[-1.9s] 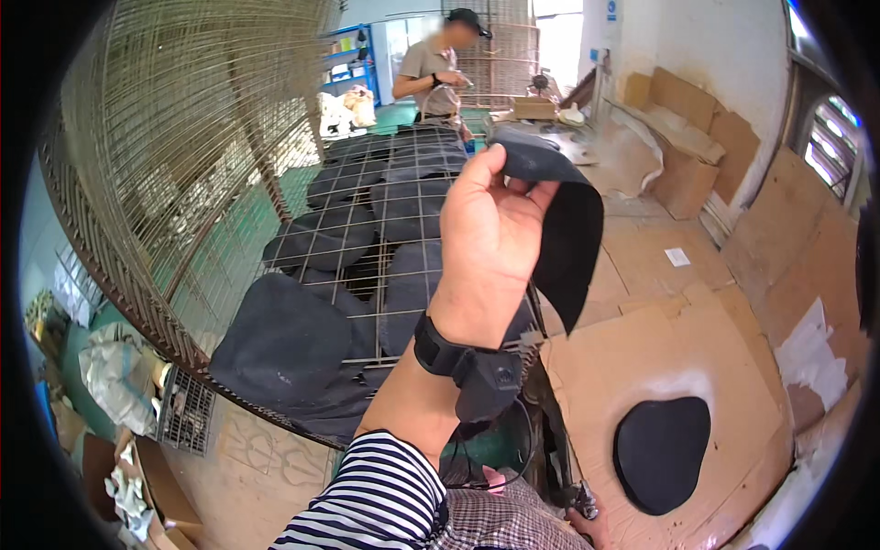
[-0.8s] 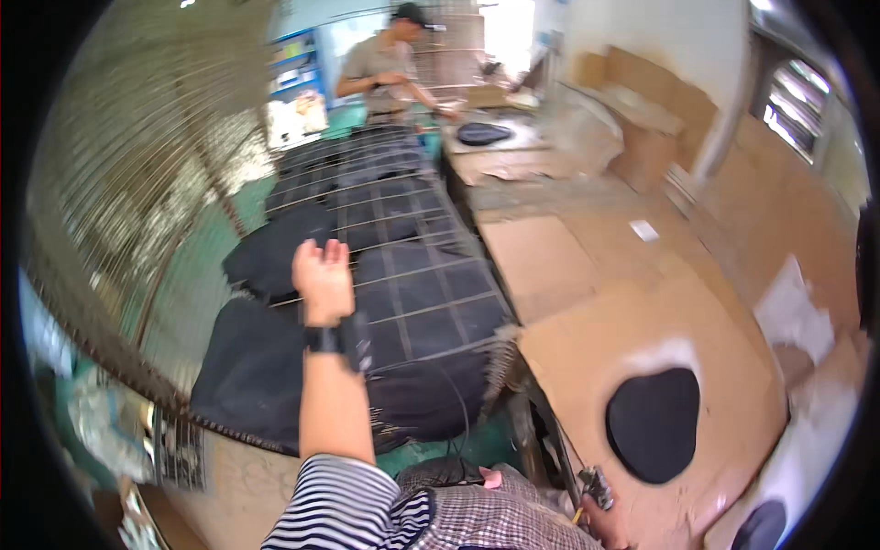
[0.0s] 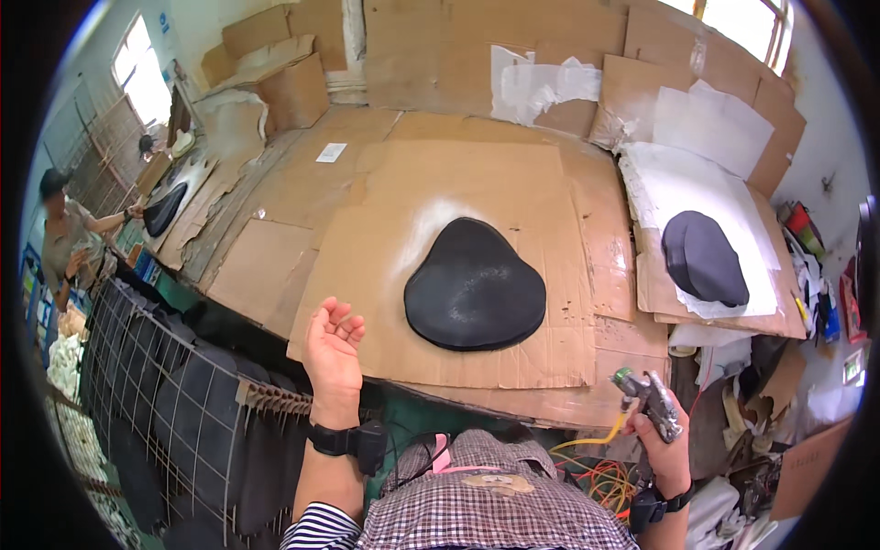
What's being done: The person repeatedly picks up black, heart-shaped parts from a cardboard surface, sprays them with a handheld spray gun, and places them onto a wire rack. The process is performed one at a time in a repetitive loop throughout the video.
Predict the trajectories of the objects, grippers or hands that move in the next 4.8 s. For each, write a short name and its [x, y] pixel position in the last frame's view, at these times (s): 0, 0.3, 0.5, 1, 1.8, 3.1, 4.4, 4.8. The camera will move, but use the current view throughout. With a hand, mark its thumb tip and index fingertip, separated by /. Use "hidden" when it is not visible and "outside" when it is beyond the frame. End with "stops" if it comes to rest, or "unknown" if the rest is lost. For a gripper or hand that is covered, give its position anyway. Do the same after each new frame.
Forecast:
metal spray gun: [656, 401] [617, 444] [602, 413] [633, 455] [632, 441] [668, 403] [568, 371] [509, 370]
black heart-shaped fabric piece: [473, 289] [473, 289] [473, 289] [473, 289] [473, 289] [474, 287] [287, 212] [145, 314]
left hand: [320, 310]/[332, 302] [337, 316]/[345, 308] [336, 324]/[343, 316] [338, 326]/[344, 320] [361, 343]/[364, 340] [422, 323]/[422, 323] [251, 201]/[239, 177] [77, 262]/[77, 251]
right hand: [633, 422]/[639, 391] [601, 464]/[606, 429] [580, 436]/[590, 401] [606, 469]/[625, 431] [612, 453]/[623, 422] [647, 425]/[654, 392] [559, 390]/[555, 373] [505, 390]/[498, 380]

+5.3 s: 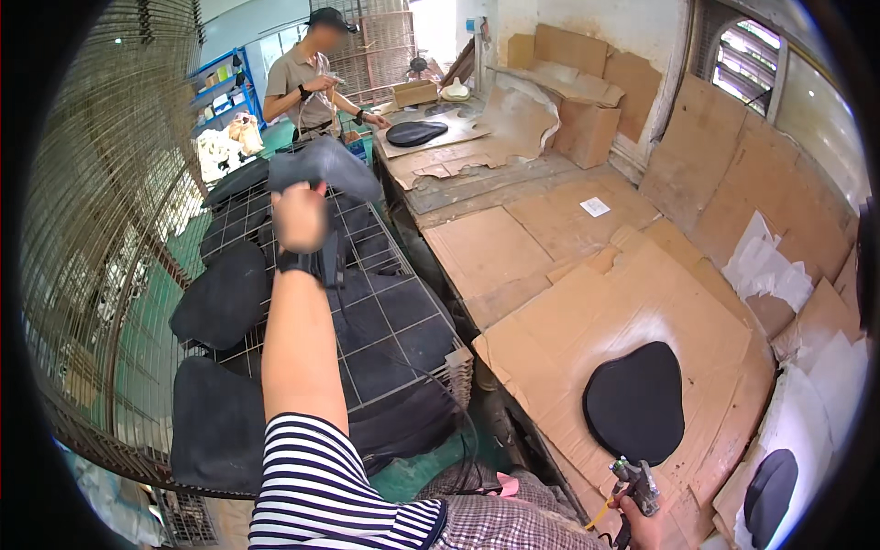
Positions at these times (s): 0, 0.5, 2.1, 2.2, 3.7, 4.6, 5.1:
metal spray gun: [639, 485] [644, 502] outside outside outside outside outside
black heart-shaped fabric piece: [327, 172] [342, 221] [332, 230] stops
left hand: [308, 185]/[289, 179] [338, 239]/[332, 243] [551, 331]/[559, 327] [551, 332]/[558, 328] [553, 404]/[555, 401] [580, 407]/[578, 400] [588, 405]/[585, 396]
right hand: [625, 498]/[629, 484] [625, 514]/[630, 498] outside outside outside outside outside

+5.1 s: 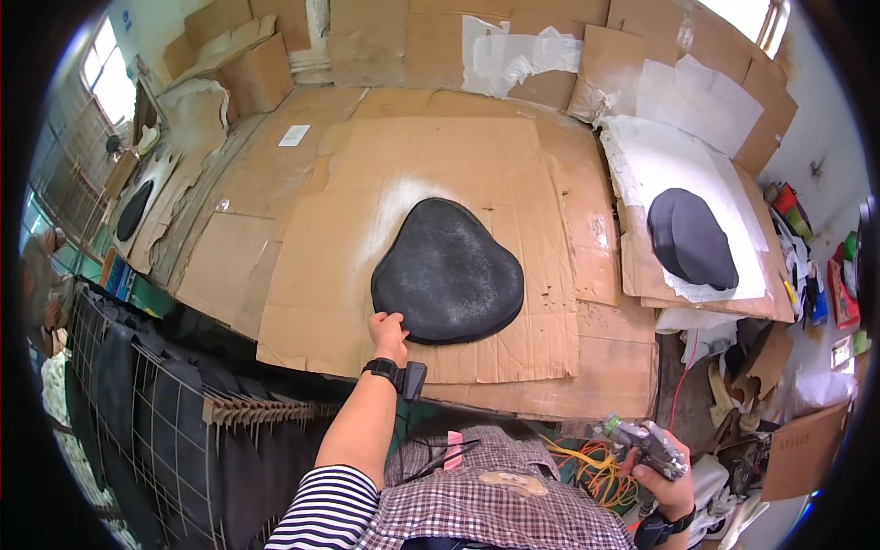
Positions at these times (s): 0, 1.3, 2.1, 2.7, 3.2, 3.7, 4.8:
metal spray gun: [652, 448] [538, 384] [449, 387] [418, 408] [435, 399] [606, 389] [616, 418]
black heart-shaped fabric piece: [447, 274] [197, 341] [174, 471] [176, 456] stops
left hand: [398, 316]/[391, 310] [116, 328]/[98, 309] [230, 501]/[221, 500] unknown
right hand: [636, 470]/[639, 431] [534, 411]/[525, 372] [461, 413]/[448, 404] [427, 430]/[402, 406] [442, 426]/[422, 399] [591, 418]/[590, 376] [597, 443]/[602, 407]

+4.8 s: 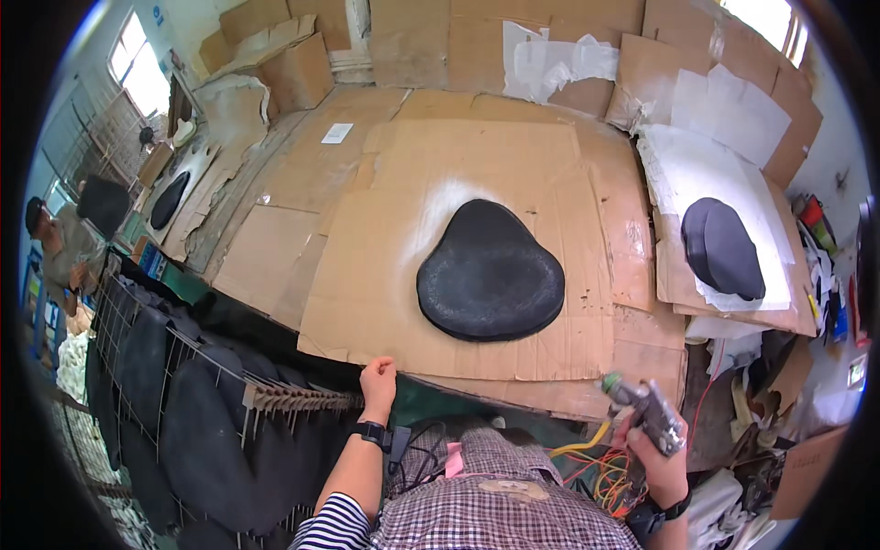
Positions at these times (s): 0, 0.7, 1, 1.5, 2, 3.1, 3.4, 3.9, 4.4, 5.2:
metal spray gun: [650, 412] [656, 439] [669, 431] [680, 428] [691, 405] [662, 405] [649, 405] [663, 404] [681, 438] [656, 478]
black heart-shaped fabric piece: [490, 274] [490, 274] [490, 274] [489, 273] [490, 275] [489, 271] [486, 275] [501, 190] [301, 260] [314, 293]
left hand: [391, 364]/[391, 362] [405, 357]/[406, 355] [414, 348]/[415, 346] [428, 319]/[423, 312] [430, 312]/[427, 309] [429, 299]/[427, 298] [437, 303]/[435, 299] [430, 151]/[428, 146] [233, 230]/[241, 221] [243, 265]/[245, 256]
right hand: [632, 435]/[638, 402] [634, 462]/[644, 421] [652, 449]/[658, 417] [658, 454]/[668, 413] [673, 424]/[679, 394] [648, 425]/[656, 389] [633, 427]/[642, 390] [645, 429]/[652, 390] [661, 459]/[670, 420] [635, 496]/[652, 455]

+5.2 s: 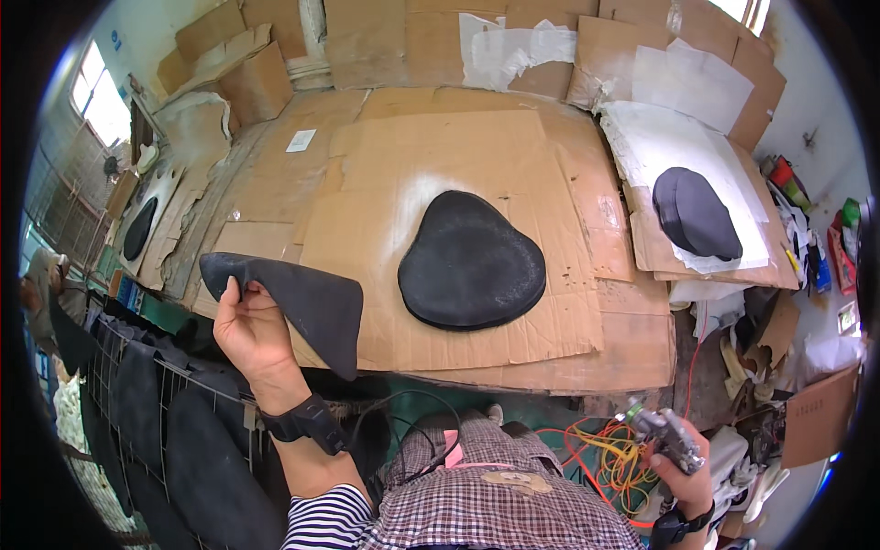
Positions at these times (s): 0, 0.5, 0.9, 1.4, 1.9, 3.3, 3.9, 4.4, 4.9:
metal spray gun: [668, 437] [657, 382] [682, 420] [665, 410] [675, 413] [524, 359] [527, 359] [608, 382] [570, 360]
black heart-shaped fabric piece: [303, 300] [302, 300] [302, 298] [331, 301] [315, 304] [209, 544] outside stops
black heart-shaped fabric piece: [470, 264] [470, 264] [470, 264] [470, 264] [470, 264] [470, 264] [470, 264] [432, 281] [418, 232]
left hand: [228, 280]/[229, 270] [236, 295]/[234, 285] [248, 286]/[248, 273] [259, 291]/[260, 275] [277, 305]/[275, 287] unknown
right hand: [651, 457]/[659, 416] [633, 401]/[640, 373] [660, 436]/[670, 405] [644, 432]/[652, 398] [654, 436]/[664, 393] [531, 389]/[505, 356] [533, 386]/[514, 355] [593, 398]/[599, 372] [561, 380]/[562, 353]

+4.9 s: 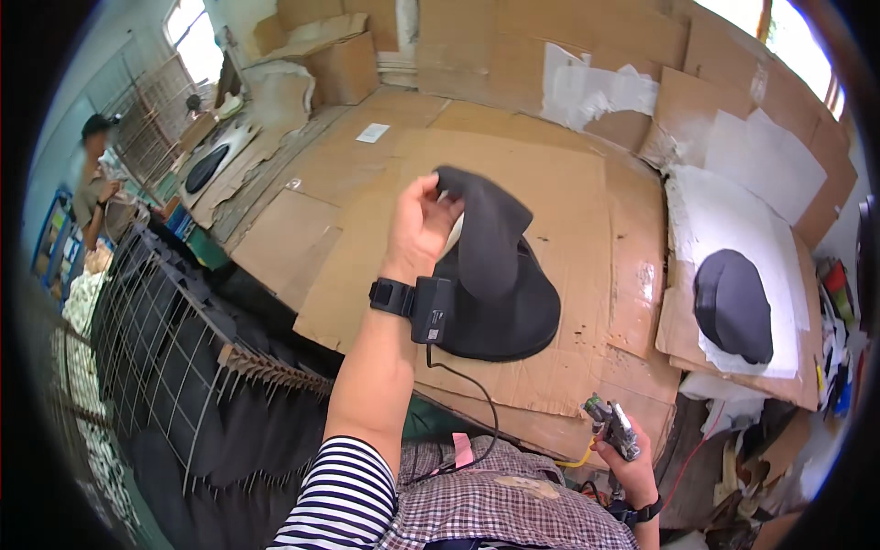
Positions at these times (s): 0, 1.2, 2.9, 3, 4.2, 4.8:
metal spray gun: [615, 428] [481, 388] [715, 485] [720, 483] [692, 546] [732, 483]
black heart-shaped fabric piece: [488, 227] [71, 386] hidden hidden hidden hidden
left hand: [434, 179]/[440, 176] [120, 368]/[113, 373] [316, 296]/[328, 290] [315, 298]/[328, 292] [360, 332]/[363, 326] [427, 335]/[429, 335]
right hand: [597, 447]/[608, 416] [474, 413]/[471, 388] [680, 513]/[697, 469] [690, 504]/[706, 461] outside/[689, 524] [707, 508]/[723, 459]

